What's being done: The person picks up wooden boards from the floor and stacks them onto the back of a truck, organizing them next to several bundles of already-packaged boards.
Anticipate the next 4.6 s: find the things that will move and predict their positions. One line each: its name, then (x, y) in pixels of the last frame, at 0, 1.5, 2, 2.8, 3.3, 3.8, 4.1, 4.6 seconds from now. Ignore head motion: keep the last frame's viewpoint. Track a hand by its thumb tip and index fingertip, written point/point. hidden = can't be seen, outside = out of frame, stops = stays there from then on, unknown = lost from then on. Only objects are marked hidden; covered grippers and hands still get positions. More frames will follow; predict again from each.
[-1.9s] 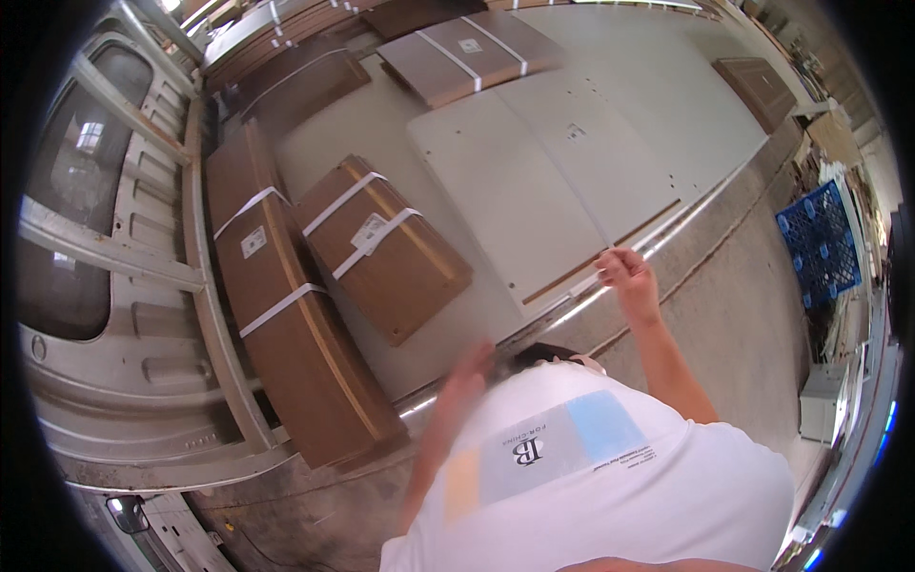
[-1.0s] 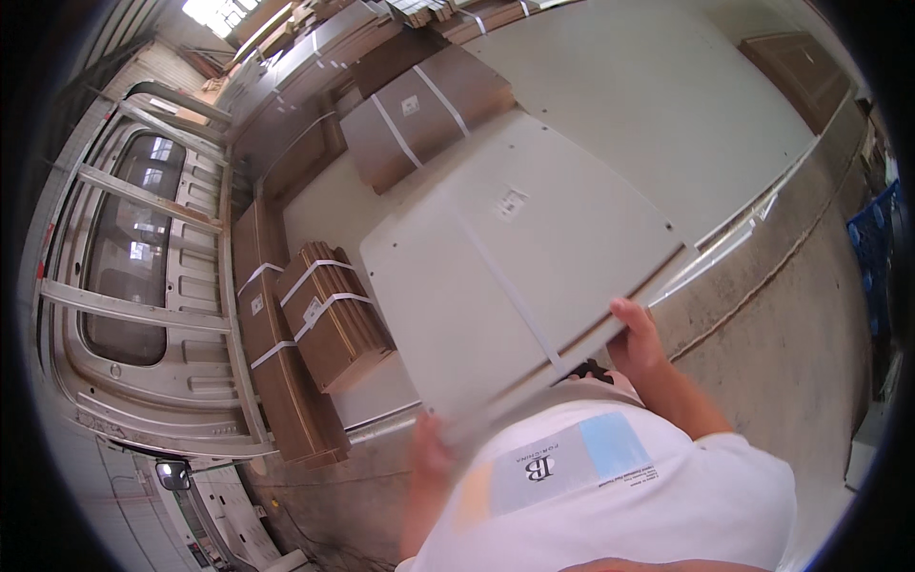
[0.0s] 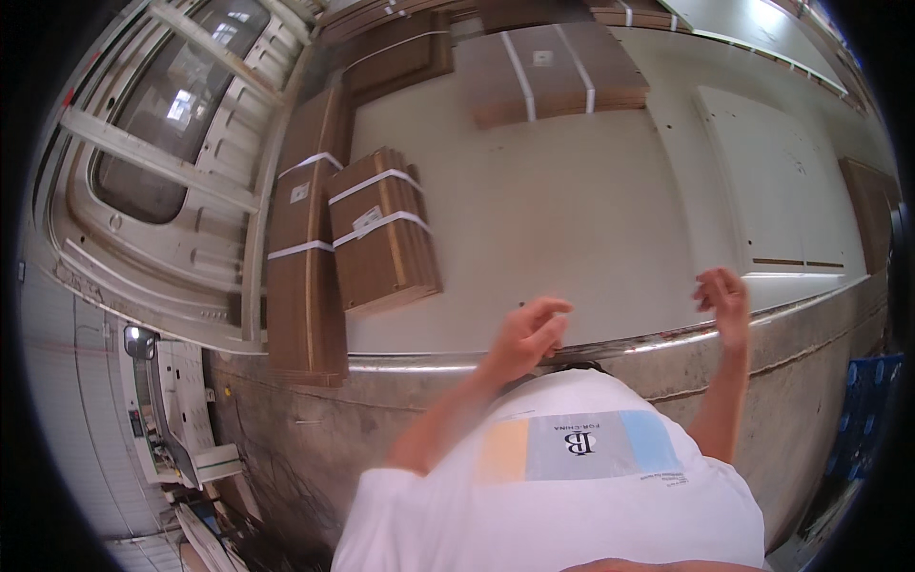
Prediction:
small strapped bundle of brown boards: (379, 229) (404, 249) (406, 248) (409, 247) (407, 249) (410, 247) (410, 247) (418, 253)
left hand: (561, 320)/(566, 313) (393, 332)/(390, 312) (384, 330)/(389, 312) (411, 350)/(400, 326) (410, 348)/(397, 321) (418, 351)/(399, 321) (418, 353)/(398, 322) (407, 357)/(396, 331)
right hand: (709, 272)/(701, 280) (449, 308)/(472, 286) (451, 306)/(480, 273) (458, 300)/(472, 276) (458, 300)/(468, 283) (465, 293)/(476, 282) (462, 298)/(477, 286) (462, 318)/(488, 299)

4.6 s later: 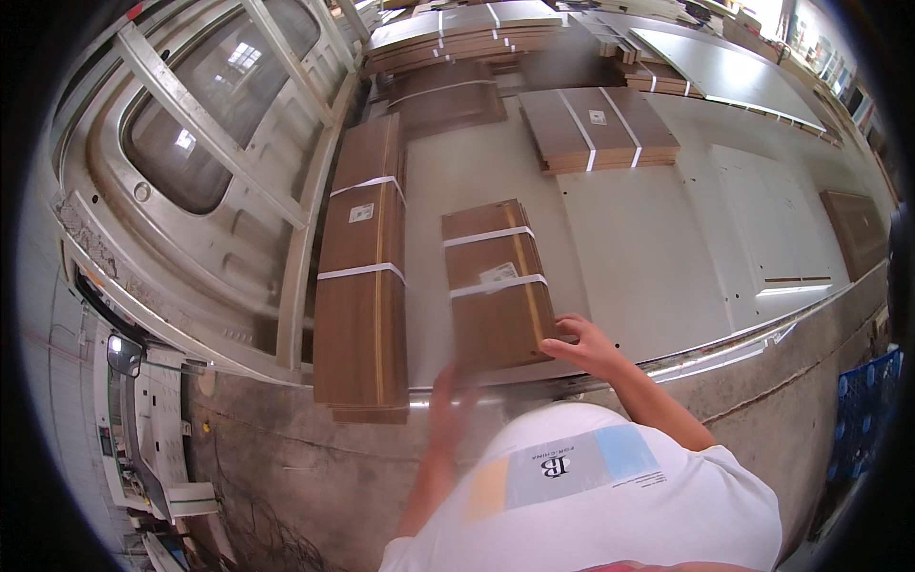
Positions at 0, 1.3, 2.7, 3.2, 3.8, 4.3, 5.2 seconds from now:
long strapped bundle of brown boards: (363, 255) (364, 254) (338, 264) (382, 195) (489, 107) (497, 95) (471, 81)
left hand: (469, 391)/(455, 365) (339, 409)/(356, 385) (290, 484)/(291, 435) (308, 448)/(308, 395) (409, 169)/(418, 159) (429, 151)/(442, 153) (351, 109)/(362, 116)
right hand: (545, 344)/(553, 331) (549, 301)/(548, 298) (365, 194)/(375, 217) (441, 129)/(443, 150) (553, 74)/(552, 90) (598, 164)/(604, 156) (593, 173)/(603, 151)

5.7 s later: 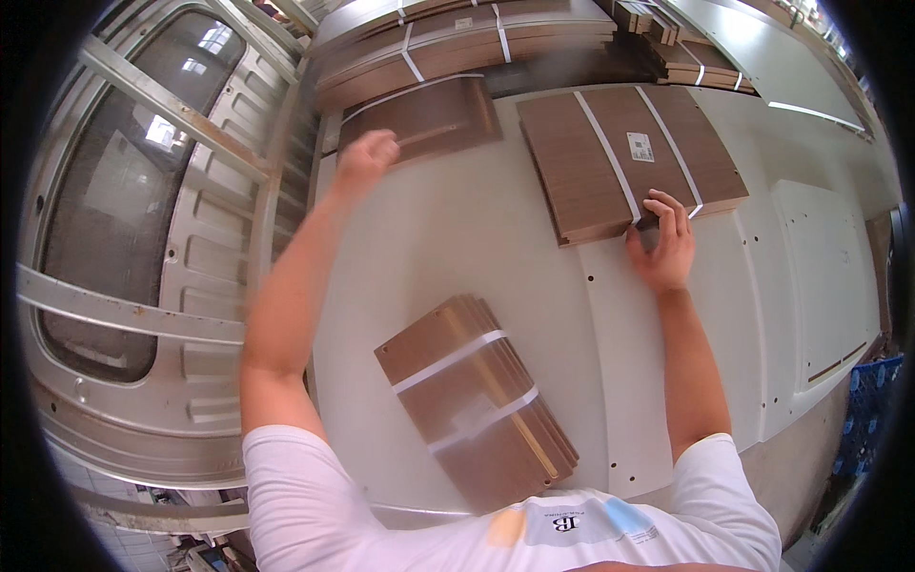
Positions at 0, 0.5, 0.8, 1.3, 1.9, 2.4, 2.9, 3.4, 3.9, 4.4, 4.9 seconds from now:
long strapped bundle of brown boards: (457, 47) (457, 47) (445, 44) (466, 27) stops
wide strapped bundle of brown boards: (633, 157) (633, 157) (633, 157) (633, 157) (632, 158) (581, 90) (568, 79) (568, 79) (521, 73) (403, 117) (398, 116)
left hand: (389, 142)/(389, 132) (492, 96)/(463, 73) (517, 41)/(497, 43) (503, 58)/(488, 56) (560, 192)/(544, 199) (500, 120)/(480, 116) (490, 119)/(489, 142) (485, 109)/(483, 125) (432, 89)/(420, 103) (388, 168)/(345, 149) (435, 136)/(424, 97)
right hand: (638, 228)/(649, 205) (646, 220)/(649, 215) (649, 226)/(657, 234) (677, 212)/(675, 225) (691, 210)/(702, 205) (652, 147)/(650, 136) (646, 128)/(629, 127) (647, 117)/(636, 118) (601, 115)/(607, 118) (527, 157)/(519, 143) (544, 147)/(531, 137)

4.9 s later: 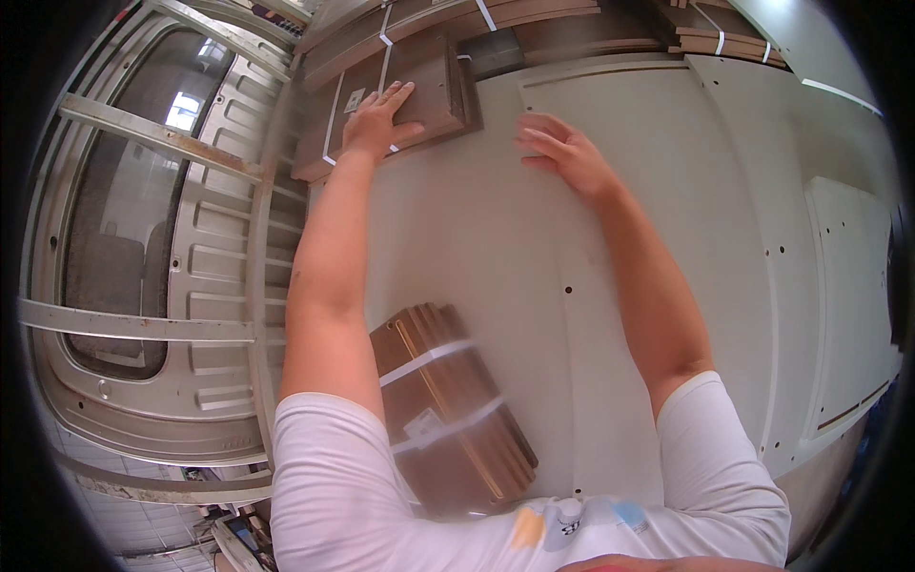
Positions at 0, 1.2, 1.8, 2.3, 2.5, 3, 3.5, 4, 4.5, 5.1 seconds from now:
strapped bundle of white boards: (849, 300) (849, 300) (849, 300) (849, 300) (849, 300) (849, 300) (849, 300) (849, 300) (863, 286) (856, 310)
small strapped bundle of brown boards: (450, 408) (454, 416) (602, 136) (578, 24) (572, 25) stops
left hand: (421, 126)/(408, 86) (426, 439)/(452, 417) (530, 135)/(562, 121) (581, 72)/(566, 65) (578, 75)/(571, 58) (526, 360)/(532, 357) (513, 415)/(513, 409) (514, 410)/(514, 404) (518, 404)/(518, 399) (517, 393)/(517, 388)
right hand: (527, 136)/(520, 123) (509, 446)/(523, 365) (715, 247)/(703, 229) (697, 246)/(685, 241) (674, 243)/(665, 243) (653, 236)/(645, 232) (755, 365)/(775, 354) (817, 421)/(835, 408) (855, 393)/(855, 390) (831, 411)/(817, 414)

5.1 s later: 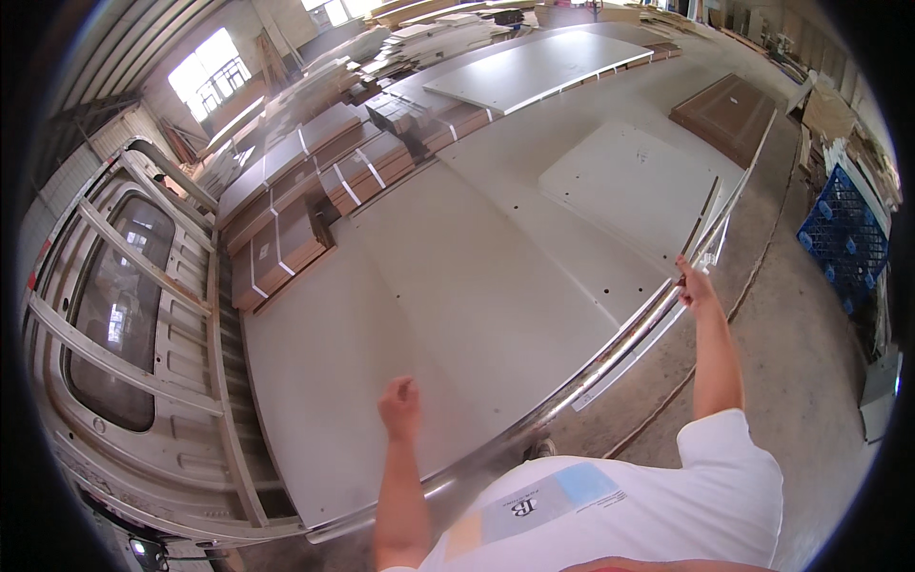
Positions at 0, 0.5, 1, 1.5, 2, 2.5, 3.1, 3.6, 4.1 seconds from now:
strapped bundle of white boards: (640, 193) (641, 258) (634, 274) (607, 325) (494, 365) (336, 427) (337, 430) (345, 424) (342, 421)
truck bed's hinged side gate: (636, 350) (636, 350) (636, 350) (636, 350) (636, 350) (636, 350) (636, 350) (636, 350) (609, 372)
left hand: (410, 384)/(409, 382) (419, 388)/(416, 384) (486, 389)/(491, 377) (523, 402)/(532, 389) (412, 477)/(419, 453) (333, 518)/(349, 515) (309, 519)/(314, 530) (313, 521)/(318, 528) (418, 501)/(428, 506)
right hand: (680, 255)/(678, 271) (653, 339)/(640, 350) (658, 349)/(650, 353) (642, 415)/(624, 406) (664, 399)/(652, 382) (469, 445)/(469, 444) (464, 474)/(442, 425) (459, 469)/(449, 431) (509, 498)/(493, 472)

